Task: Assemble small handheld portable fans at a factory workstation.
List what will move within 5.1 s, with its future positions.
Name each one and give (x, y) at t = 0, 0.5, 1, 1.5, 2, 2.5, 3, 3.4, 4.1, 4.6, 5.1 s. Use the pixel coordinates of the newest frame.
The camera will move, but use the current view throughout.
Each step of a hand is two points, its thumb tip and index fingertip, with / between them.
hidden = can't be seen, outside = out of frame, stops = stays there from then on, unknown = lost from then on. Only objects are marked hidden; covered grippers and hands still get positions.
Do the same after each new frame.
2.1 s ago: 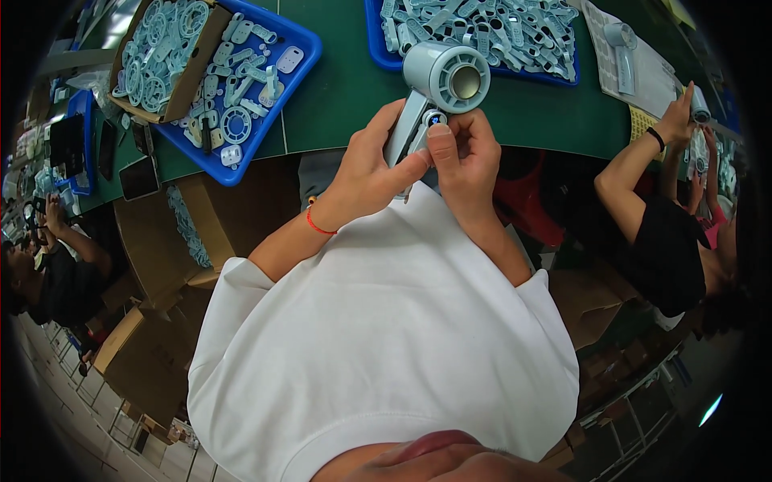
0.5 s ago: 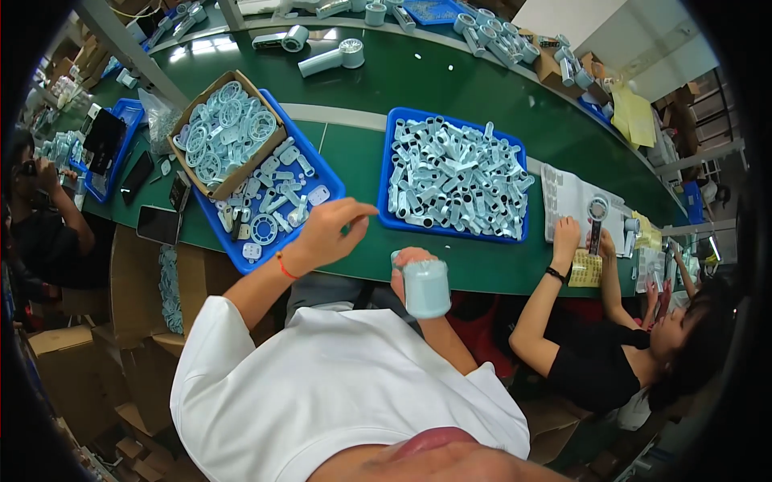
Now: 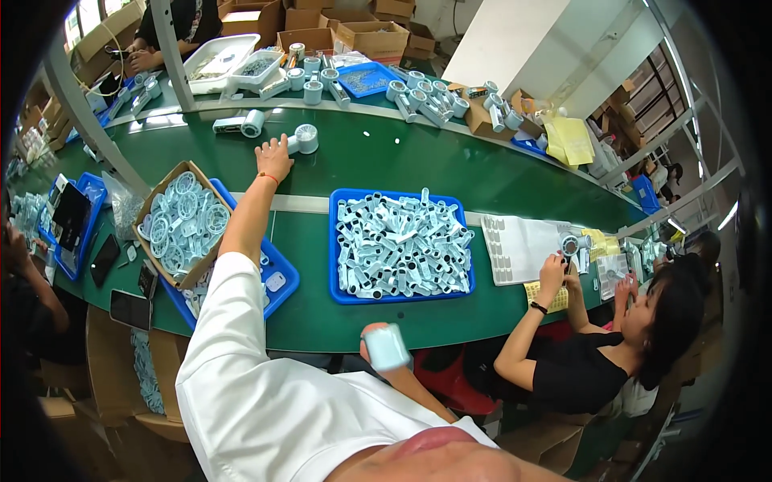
light blue handheld fan: (385, 346) (363, 325) (349, 331) (353, 333) (350, 331) (364, 320) (362, 326) (348, 313) (354, 309) (327, 304) (325, 312)
light blue handheld fan: (293, 142) (309, 218) (306, 242) stops
small light blue cover plate: hidden hidden hidden hidden hidden (373, 339) hidden hidden hidden (405, 311) hidden
left hand: (287, 161)/(280, 139) (316, 243)/(299, 211) (354, 350)/(361, 325) (355, 347)/(360, 327) (359, 344)/(360, 326) (354, 364)/(326, 316) (353, 365)/(345, 318) (344, 353)/(329, 309) (349, 349)/(333, 306) (338, 345)/(325, 308) (330, 342)/(317, 311)
right hand: (361, 347)/(364, 339) (354, 347)/(365, 317) (363, 351)/(364, 322) (367, 349)/(367, 328) (368, 347)/(367, 330) (358, 352)/(361, 323) (363, 345)/(359, 332) (344, 334)/(356, 333) (355, 323)/(360, 329) (407, 301)/(404, 307) (379, 177)/(380, 172)

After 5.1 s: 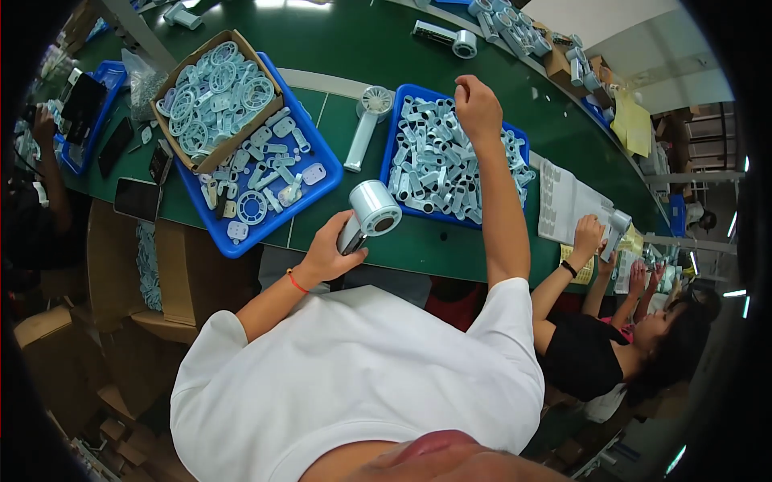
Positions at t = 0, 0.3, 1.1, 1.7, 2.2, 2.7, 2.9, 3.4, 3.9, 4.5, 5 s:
light blue handheld fan: (367, 217) (373, 226) (335, 212) (385, 266) (336, 276) (336, 258) (336, 251) (349, 236) (355, 230) (373, 219) (374, 221)
light blue handheld fan: (448, 39) (460, 47) (346, 105) (337, 114) (331, 164) hidden hidden hidden hidden hidden hidden
small light blue cover plate: hidden hidden hidden hidden hidden hidden hidden hidden (424, 231) (379, 246) (378, 248)
small light blue cover plate: hidden hidden hidden hidden hidden (423, 201) (412, 226) (406, 231) (399, 233) hidden hidden
left hand: (365, 252)/(359, 214) (368, 262)/(361, 220) (338, 249)/(321, 207) (346, 135)/(321, 126) (316, 258)/(342, 250) (330, 266)/(345, 244) (331, 261)/(347, 245) (348, 252)/(351, 227) (359, 249)/(361, 228) (380, 272)/(359, 212) (379, 268)/(358, 213)
right hand: (459, 87)/(460, 82) (449, 55)/(448, 31) (348, 123)/(324, 121) (379, 276)/(376, 278) (339, 293)/(324, 302) (429, 209)/(432, 195) (420, 234)/(418, 218) (394, 242)/(396, 230) (412, 235)/(422, 217) (381, 248)/(386, 234) (381, 243)/(386, 237)

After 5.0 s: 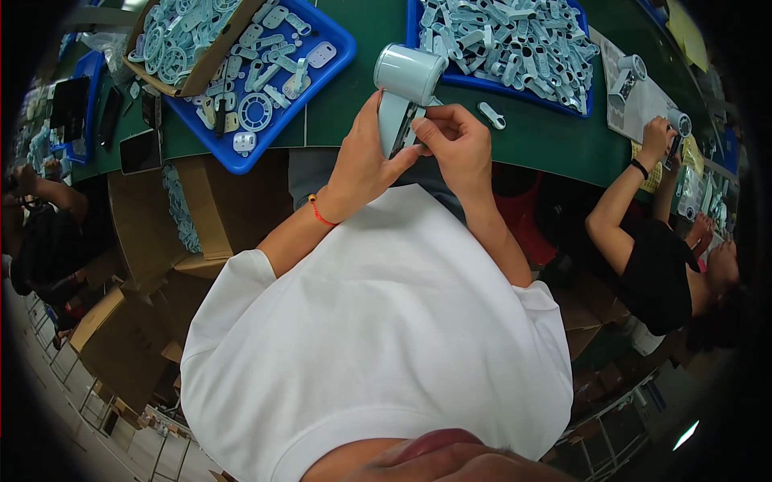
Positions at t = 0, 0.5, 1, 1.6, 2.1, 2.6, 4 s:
light blue handheld fan: (403, 96) (401, 97) (402, 95) (395, 99) (411, 99) (412, 100) (465, 175)
left hand: (418, 154)/(381, 90) (414, 151)/(381, 90) (411, 147)/(382, 90) (404, 150)/(374, 94) (418, 152)/(401, 104) (414, 151)/(399, 108) (349, 132)/(358, 124)
right hand: (416, 121)/(422, 114) (412, 121)/(419, 116) (411, 120)/(416, 115) (409, 125)/(410, 117) (414, 125)/(419, 118) (419, 117)/(404, 117) (398, 141)/(400, 127)

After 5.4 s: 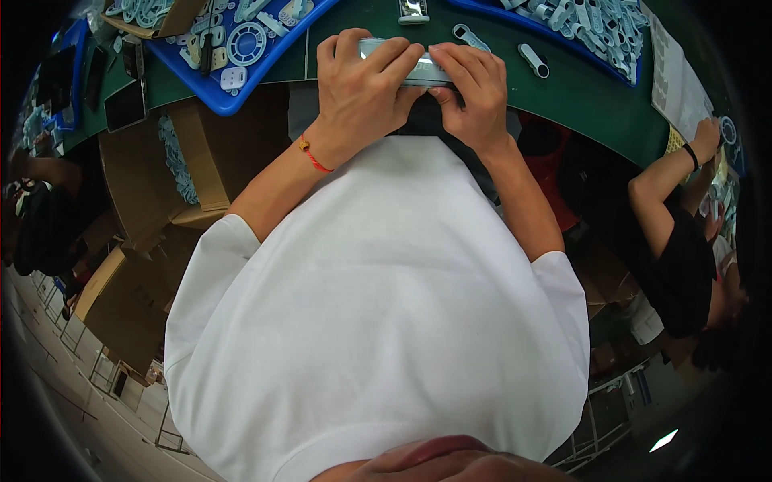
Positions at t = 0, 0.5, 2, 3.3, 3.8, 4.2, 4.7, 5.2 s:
light blue handheld fan: (408, 66) (406, 70) (412, 34) hidden hidden hidden hidden hidden
light blue handheld fan: hidden hidden hidden hidden hidden hidden (447, 48) (472, 38)
small light blue cover plate: (470, 37) (470, 37) (470, 37) (466, 43) (472, 71) (489, 55) (490, 82) (474, 85)
left hand: (410, 83)/(421, 49) (408, 84)/(416, 50) (418, 72)/(381, 4) unknown
right hand: (434, 83)/(432, 51) (432, 87)/(430, 55) (453, 101)/(417, 46) (448, 70)/(447, 39) (456, 71)/(459, 59) (476, 56)/(487, 41) (503, 72)/(486, 42) (480, 78)/(486, 57)

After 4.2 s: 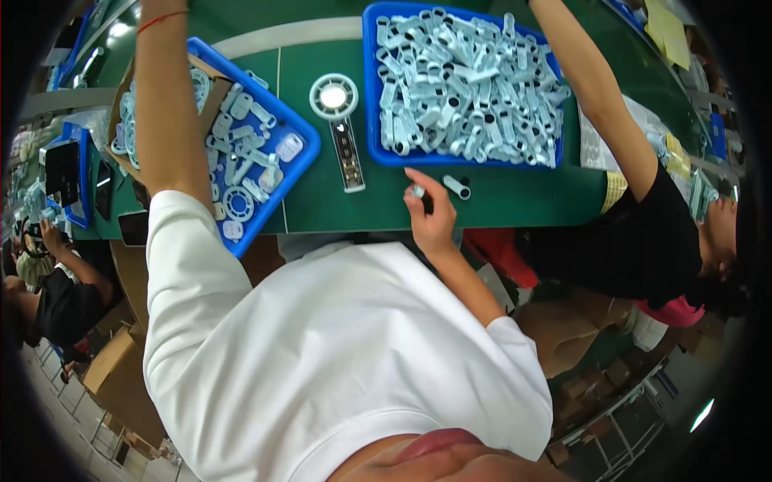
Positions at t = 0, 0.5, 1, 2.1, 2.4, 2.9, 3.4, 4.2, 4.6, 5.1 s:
light blue handheld fan: hidden (371, 238) (394, 202) (385, 200) (405, 208) (394, 206) (378, 210) (381, 214) (384, 216) (381, 193)
small light blue cover plate: (417, 190) (415, 227) (404, 231) (388, 225) (405, 233) hidden hidden hidden hidden (403, 216)
left hand: outside (357, 281)/(377, 231) (407, 261)/(369, 188) (390, 243)/(370, 198) (398, 253)/(384, 193) (361, 249)/(359, 246) (377, 222)/(385, 200) (381, 228)/(385, 206) (384, 227)/(386, 207) (353, 253)/(311, 193)
right hand: (407, 196)/(414, 179) (419, 227)/(408, 195) (405, 233)/(410, 208) (392, 219)/(397, 215) (390, 244)/(379, 199) (379, 218)/(381, 195) (396, 225)/(395, 200) (396, 226)/(395, 203) (396, 226)/(395, 208) (384, 257)/(394, 201)

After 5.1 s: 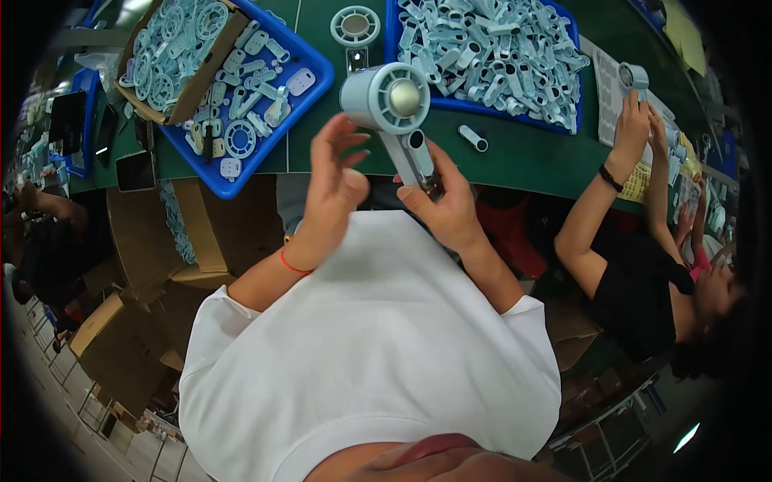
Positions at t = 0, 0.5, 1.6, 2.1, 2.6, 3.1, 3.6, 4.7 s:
light blue handheld fan: (399, 124) outside hidden hidden hidden hidden hidden hidden
light blue handheld fan: hidden outside (298, 109) (385, 99) (407, 103) (410, 103) (405, 103) (403, 108)
small light blue cover plate: hidden hidden (470, 92) (442, 146) (412, 139) (412, 137) (407, 135) (404, 139)
left hand: (364, 164)/(327, 108) outside (318, 132)/(325, 100) (399, 149)/(388, 103) (416, 173)/(381, 86) (413, 164)/(382, 87) (407, 157)/(381, 92) (402, 162)/(381, 97)
right hand: (395, 193)/(412, 135) (499, 105)/(498, 93) (463, 98)/(471, 79) (438, 158)/(440, 139) (413, 134)/(417, 127) (416, 131)/(418, 123) (413, 128)/(415, 127) (410, 134)/(415, 133)

